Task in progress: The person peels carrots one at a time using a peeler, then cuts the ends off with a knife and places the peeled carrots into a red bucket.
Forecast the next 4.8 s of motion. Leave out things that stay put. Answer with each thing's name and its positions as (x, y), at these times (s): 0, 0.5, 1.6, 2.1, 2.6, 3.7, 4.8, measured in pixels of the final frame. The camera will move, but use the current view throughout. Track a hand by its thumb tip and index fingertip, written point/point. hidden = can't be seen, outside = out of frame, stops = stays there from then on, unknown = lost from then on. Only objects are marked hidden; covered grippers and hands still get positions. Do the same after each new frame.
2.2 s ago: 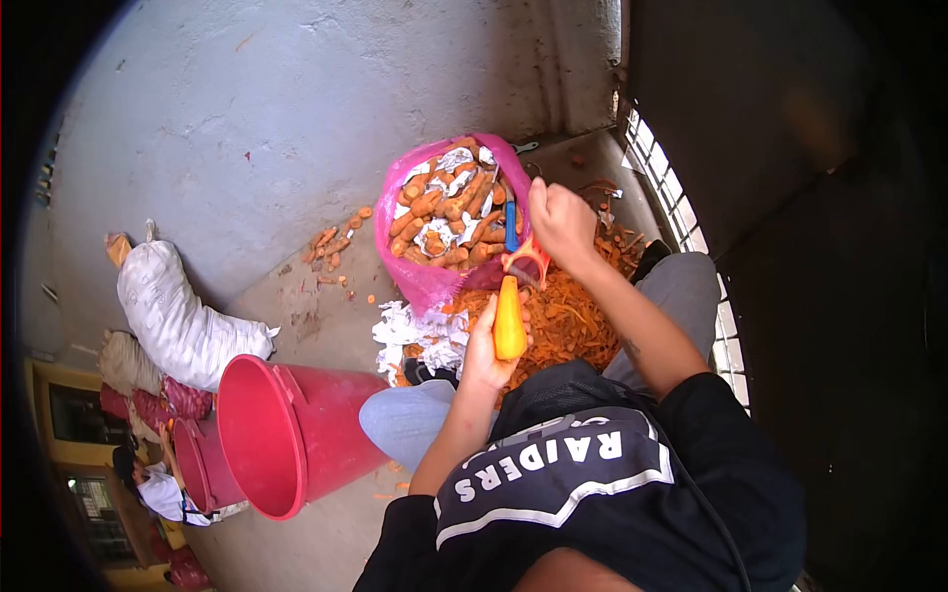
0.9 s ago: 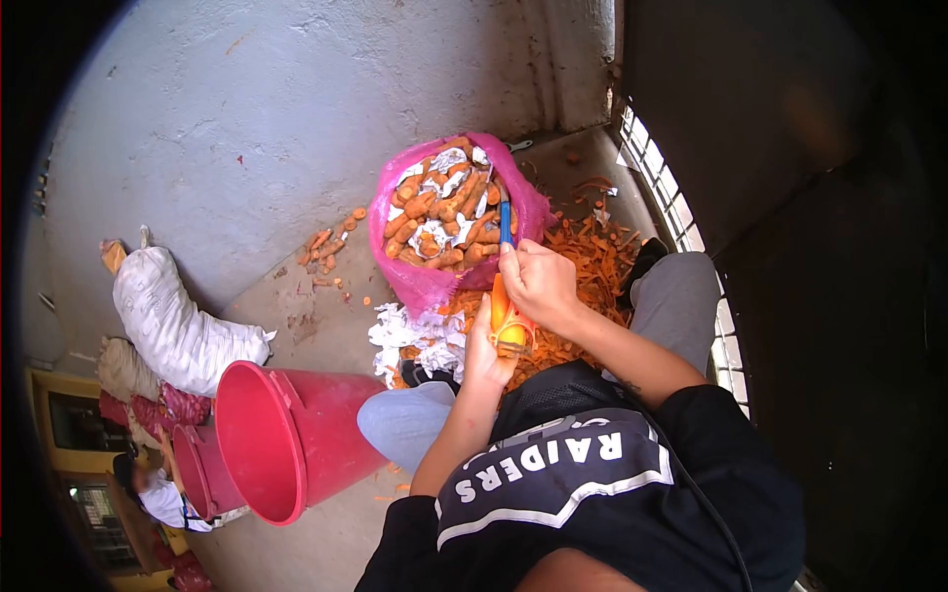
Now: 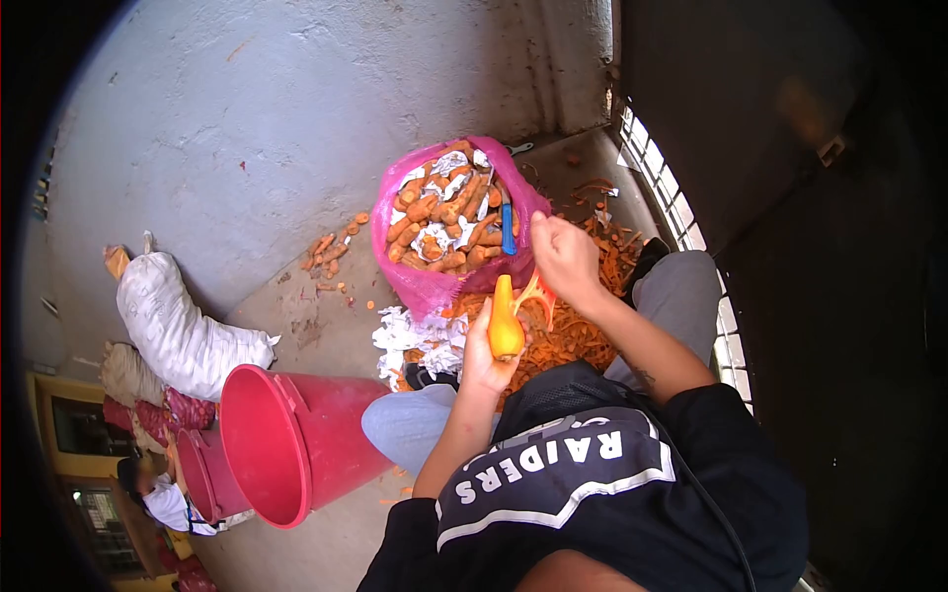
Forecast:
thick peeled carrot: (505, 320) (521, 337) (521, 337) (517, 336) (520, 338) (497, 306) (503, 322)
orange Y-shaped peeler: (538, 293) (535, 237) (525, 301) (540, 249) (550, 218) (507, 252) (505, 321)
left hand: (483, 299)/(509, 293) (501, 311)/(529, 308) (500, 310)/(524, 315) (500, 311)/(523, 304) (500, 312)/(531, 306) (478, 281)/(502, 285) (478, 292)/(499, 284)
right hand: (536, 216)/(539, 248) (542, 164)/(551, 185) (520, 223)/(530, 247) (554, 173)/(557, 203) (567, 149)/(568, 174) (506, 182)/(519, 203) (489, 248)/(500, 270)

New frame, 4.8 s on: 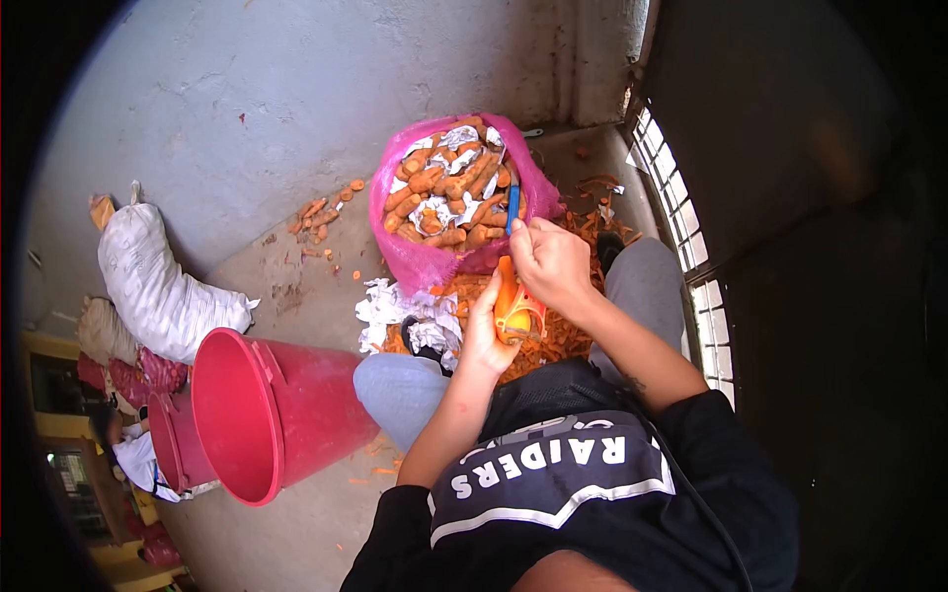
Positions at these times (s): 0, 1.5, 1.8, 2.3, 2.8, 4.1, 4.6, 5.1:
thick peeled carrot: (512, 308) (507, 299) (508, 296) (510, 307) (509, 298) (461, 237) (436, 204) (440, 196)
orange Y-shaped peeler: (521, 308) (544, 231) (519, 297) (539, 206) (531, 281) (492, 215) (485, 195) (485, 195)
blue-handled knife: (514, 201) (514, 201) (514, 201) (514, 201) (514, 201) (514, 201) (516, 199) (530, 186)
left hand: (490, 273)/(512, 267) (493, 278)/(502, 253) (490, 273)/(511, 265) (492, 287)/(515, 281) (484, 277)/(507, 266) (446, 222)/(456, 225) (419, 199)/(429, 203) (420, 199)/(430, 195)
right hand: (514, 227)/(520, 252) (557, 157)/(558, 189) (512, 221)/(519, 245) (557, 141)/(561, 168) (527, 202)/(536, 232) (500, 189)/(500, 203) (501, 192)/(513, 180) (516, 189)/(521, 186)

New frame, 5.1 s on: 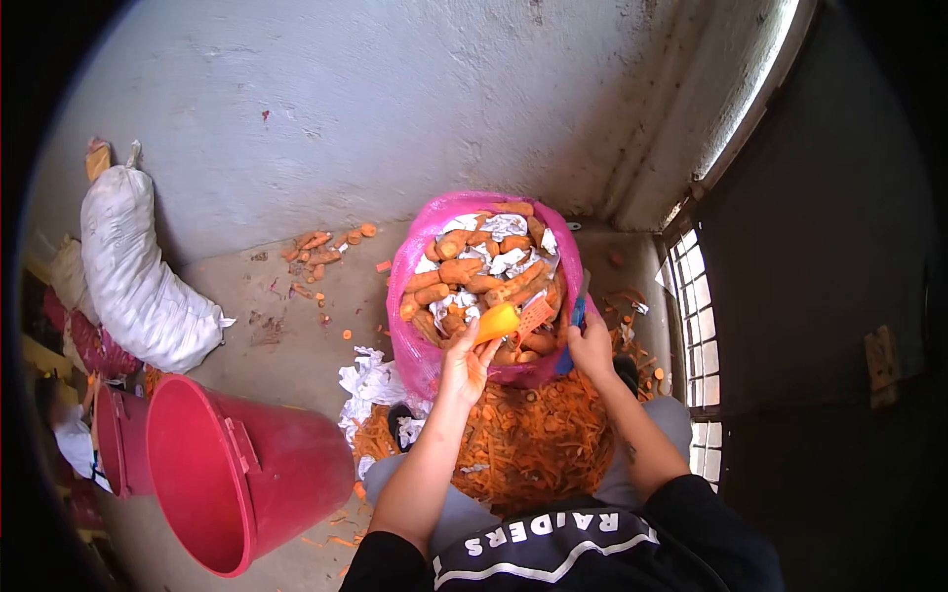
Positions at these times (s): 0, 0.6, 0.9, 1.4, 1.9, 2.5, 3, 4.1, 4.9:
thick peeled carrot: (493, 324) (532, 354) (517, 358) (512, 356) (510, 356) (509, 360) (531, 377) (365, 403) hidden
orange Y-shaped peeler: (533, 315) (533, 315) (533, 315) (533, 315) (533, 315) (533, 315) (533, 315) (486, 356) (523, 382)
blue-handled knife: (578, 314) (560, 324) (560, 343) (539, 372) (533, 368) (528, 371) hidden (503, 333) (552, 364)
left hand: (470, 324)/(480, 316) (546, 371)/(530, 341) (517, 366)/(508, 352) (509, 361)/(499, 351) (504, 362)/(497, 351) (505, 365)/(497, 357) (538, 383)/(530, 372) (394, 401)/(371, 390) (430, 376)/(424, 363)
right hand: (574, 329)/(579, 323) (550, 343)/(555, 325) (555, 359)/(560, 349) (547, 376)/(548, 384) (541, 376)/(541, 382) (534, 378)/(537, 384) (528, 394)/(529, 396) (505, 354)/(501, 342) (522, 386)/(524, 377)

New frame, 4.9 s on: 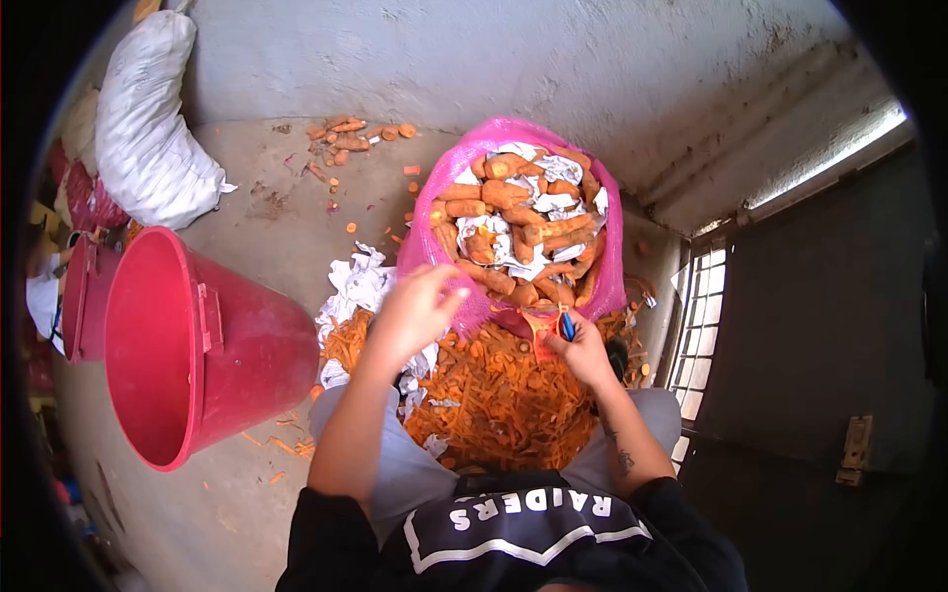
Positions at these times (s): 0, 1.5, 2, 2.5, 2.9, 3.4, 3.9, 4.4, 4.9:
orange Y-shaped peeler: (542, 329) (634, 270) (629, 259) (646, 267) (642, 268) (587, 265) stops
blue-handled knife: (566, 321) (645, 274) (640, 263) (657, 270) (653, 270) (619, 295) (577, 324) (553, 346) (555, 261)
slender carrot: hidden hidden hidden hidden (546, 205) (547, 245) (561, 306) (557, 303) (513, 289)
left hand: (458, 290)/(454, 274) (550, 249)/(557, 217) (513, 225)/(515, 181) (593, 255)/(593, 210) (555, 200)/(541, 177) (555, 217)/(563, 233) (554, 312)/(548, 301) (553, 314)/(545, 300) (510, 265)/(524, 272)
right hand: (542, 333)/(545, 324) (635, 278)/(641, 279) (631, 265)/(637, 265) (647, 274)/(654, 274) (646, 273)/(652, 275) (625, 247)/(612, 253) (594, 327)/(582, 339) (566, 348)/(556, 359) (555, 273)/(561, 261)

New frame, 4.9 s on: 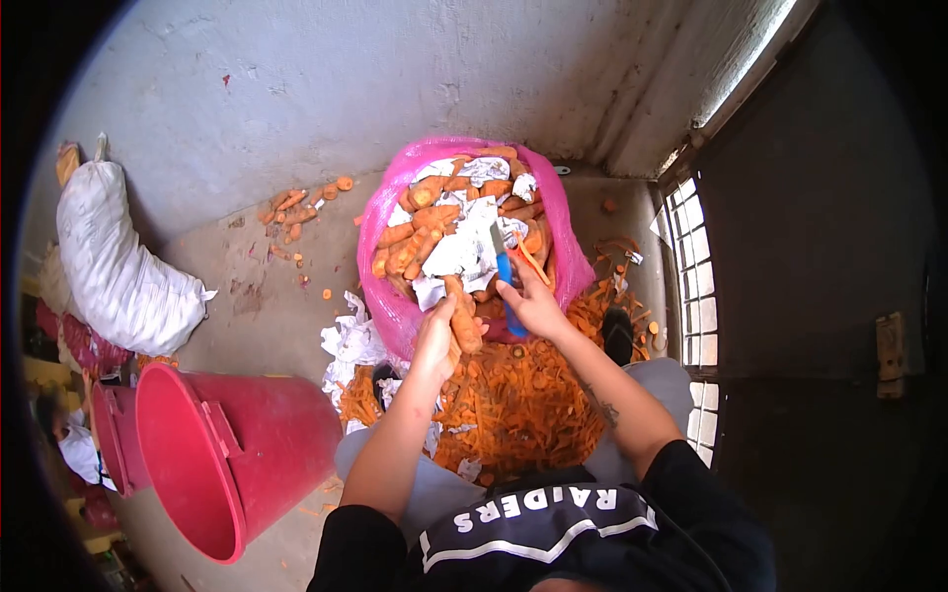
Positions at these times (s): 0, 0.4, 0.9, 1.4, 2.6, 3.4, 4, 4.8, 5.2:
orange Y-shaped peeler: (530, 263) (522, 261) (554, 347) (562, 494) (558, 483) (564, 518) (557, 500) (569, 521) (563, 509)
blue-handled knife: (504, 266) (484, 276) stops
slender carrot: (462, 315) (456, 314) (495, 364) (541, 464) (541, 487) (542, 474) (535, 480) (543, 476) (541, 485)
left hand: (449, 294)/(468, 293) (442, 299)/(468, 296) (480, 341)/(507, 346) (527, 445)/(555, 435) (534, 462)/(550, 460) (525, 459)/(552, 450) (518, 461)/(540, 454) (528, 455)/(553, 454) (529, 462)/(550, 464)
right hand: (501, 282)/(506, 266) (536, 274)/(544, 259) (577, 334)/(565, 331) (567, 445)/(580, 435) (569, 421)/(571, 420) (576, 458)/(572, 456) (570, 438)/(564, 439) (570, 461)/(576, 462) (570, 445)/(569, 444)

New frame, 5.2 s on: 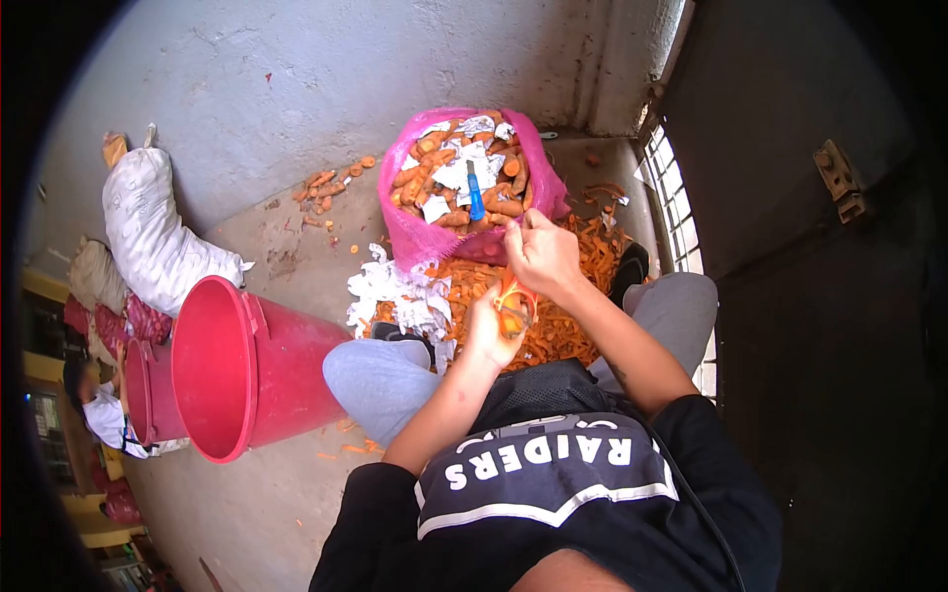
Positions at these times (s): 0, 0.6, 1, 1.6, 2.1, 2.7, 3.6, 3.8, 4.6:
orange Y-shaped peeler: (517, 295) (542, 248) (516, 302) (555, 200) (519, 297) (514, 288) (512, 309) (509, 308) (521, 304)
left hand: (496, 282)/(515, 284) (497, 274)/(520, 271) (492, 272)/(513, 268) (495, 276)/(524, 278) (488, 269)/(509, 264) (485, 278)/(508, 281) (489, 272)/(510, 268) stops
right hand: (510, 227)/(519, 246) (557, 184)/(561, 210) (513, 233)/(518, 255) (582, 146)/(584, 166) (517, 228)/(524, 252) (513, 216)/(524, 239) (512, 236)/(517, 259) (507, 238)/(513, 261) (522, 233)/(526, 256)

